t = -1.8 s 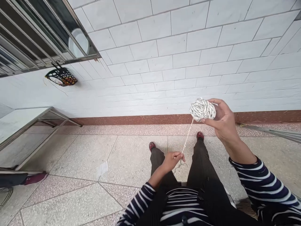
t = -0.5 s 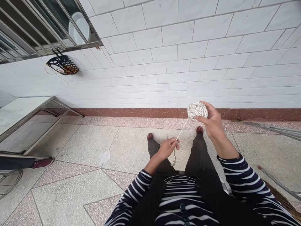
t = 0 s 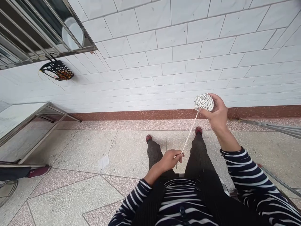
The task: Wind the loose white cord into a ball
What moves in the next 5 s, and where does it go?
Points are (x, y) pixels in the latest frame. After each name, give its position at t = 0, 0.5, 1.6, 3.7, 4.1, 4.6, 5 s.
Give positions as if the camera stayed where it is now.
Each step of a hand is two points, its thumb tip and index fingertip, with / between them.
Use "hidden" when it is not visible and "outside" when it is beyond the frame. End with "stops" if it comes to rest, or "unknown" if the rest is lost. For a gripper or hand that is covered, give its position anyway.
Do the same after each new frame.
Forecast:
ball of white cord: (204, 103) (189, 106) (216, 84) (215, 52) (176, 111) (181, 132) (180, 144)
left hand: (183, 154)/(181, 163) (181, 131)/(180, 124) (178, 135)/(183, 143) (179, 133)/(178, 136) (179, 127)/(180, 126) (176, 135)/(177, 139) (174, 135)/(176, 138)
right hand: (198, 109)/(207, 95) (187, 116)/(190, 97) (211, 89)/(222, 78) (198, 77)/(215, 47) (176, 119)/(174, 103) (180, 137)/(176, 126) (182, 151)/(179, 133)

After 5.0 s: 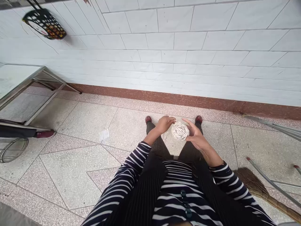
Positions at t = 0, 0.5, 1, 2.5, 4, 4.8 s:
ball of white cord: (180, 131) (195, 105) (205, 98) (202, 93) (233, 75) (203, 92)
left hand: (175, 121)/(176, 124) (180, 127)/(180, 131) (174, 127)/(175, 129) (177, 124)/(179, 118) (181, 100)/(181, 108) (178, 120)/(180, 114)
right hand: (182, 138)/(181, 120) (191, 112)/(201, 98) (197, 105)/(212, 90) (196, 100)/(210, 83) (222, 81)/(249, 64) (199, 99)/(209, 82)

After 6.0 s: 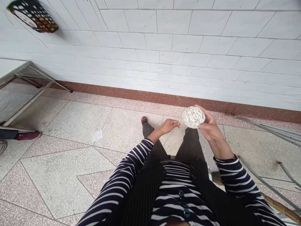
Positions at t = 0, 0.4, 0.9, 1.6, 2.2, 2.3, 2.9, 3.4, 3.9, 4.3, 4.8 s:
ball of white cord: (193, 117) (201, 98) (188, 130) (201, 110) (223, 95) (224, 94) (214, 99) (200, 109) (178, 137) (190, 125) (189, 122)
left hand: (179, 124)/(179, 129) (189, 121)/(187, 128) (182, 124)/(178, 130) (180, 121)/(179, 126) (172, 128)/(171, 131) (172, 128)/(171, 131) (172, 128)/(173, 124) (179, 133)/(179, 138) (178, 124)/(177, 128) (176, 131)/(176, 136) (180, 136)/(177, 141)
right hand: (194, 126)/(196, 107) (197, 105)/(206, 91) (189, 134)/(185, 123) (204, 117)/(198, 101) (228, 99)/(220, 84) (228, 98)/(221, 83) (214, 105)/(213, 89) (199, 111)/(204, 104) (181, 141)/(178, 131) (191, 129)/(193, 120) (187, 128)/(191, 120)

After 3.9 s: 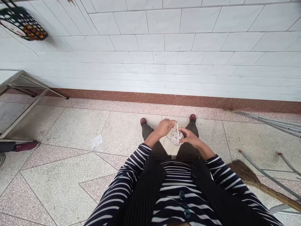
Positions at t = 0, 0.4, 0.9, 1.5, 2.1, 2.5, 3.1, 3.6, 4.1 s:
ball of white cord: (176, 137) (188, 124) (187, 122) (188, 136) (184, 129) (197, 120) (187, 122) (201, 100) (190, 110)
left hand: (176, 125)/(175, 129) (175, 132)/(175, 136) (179, 136)/(176, 141) (172, 128)/(173, 132) (180, 131)/(182, 122) (171, 132)/(174, 135) (180, 125)/(183, 125) (175, 125)/(175, 131) (177, 138)/(177, 140)
right hand: (180, 141)/(177, 131) (189, 128)/(190, 119) (185, 128)/(188, 119) (193, 141)/(185, 124) (189, 132)/(183, 120) (201, 126)/(194, 112) (190, 125)/(183, 114) (203, 104)/(203, 92) unknown

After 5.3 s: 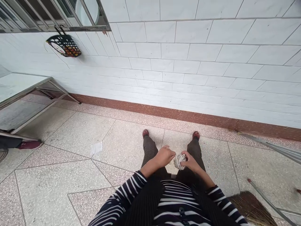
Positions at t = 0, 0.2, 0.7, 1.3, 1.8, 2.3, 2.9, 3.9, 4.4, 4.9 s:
ball of white cord: (180, 161) (179, 165) (183, 163) (185, 160) (183, 155) (186, 149) (185, 144) (187, 141) (189, 135) (186, 141)
left hand: (175, 157)/(172, 160) (176, 156)/(175, 159) (179, 153)/(181, 154) (173, 153)/(174, 158) (179, 154)/(177, 159) (177, 156)/(174, 161) (178, 158)/(179, 154) (180, 155)/(181, 151) (180, 152)/(182, 156) (178, 152)/(175, 157)
right hand: (182, 163)/(181, 155) (184, 168)/(179, 158) (187, 168)/(179, 151) (189, 165)/(182, 149) (185, 158)/(182, 145) (187, 150)/(187, 139) (185, 150)/(188, 136) (186, 148)/(190, 134) (188, 140)/(193, 128) (185, 145)/(186, 136)

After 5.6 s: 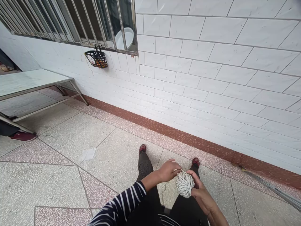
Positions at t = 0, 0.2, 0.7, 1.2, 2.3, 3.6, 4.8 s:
ball of white cord: (185, 184) (186, 180) (190, 171) (191, 169) (191, 170) (196, 163) (204, 134)
left hand: (181, 172)/(180, 175) (179, 172)/(183, 175) (178, 174)/(180, 179) (180, 175)/(180, 179) (179, 178)/(180, 184) (179, 172)/(180, 179) (178, 160)/(179, 155)
right hand: (189, 191)/(186, 173) (189, 186)/(188, 168) (192, 179)/(190, 158) (192, 174)/(193, 157) (193, 176)/(193, 158) (197, 167)/(198, 153) (204, 140)/(207, 126)

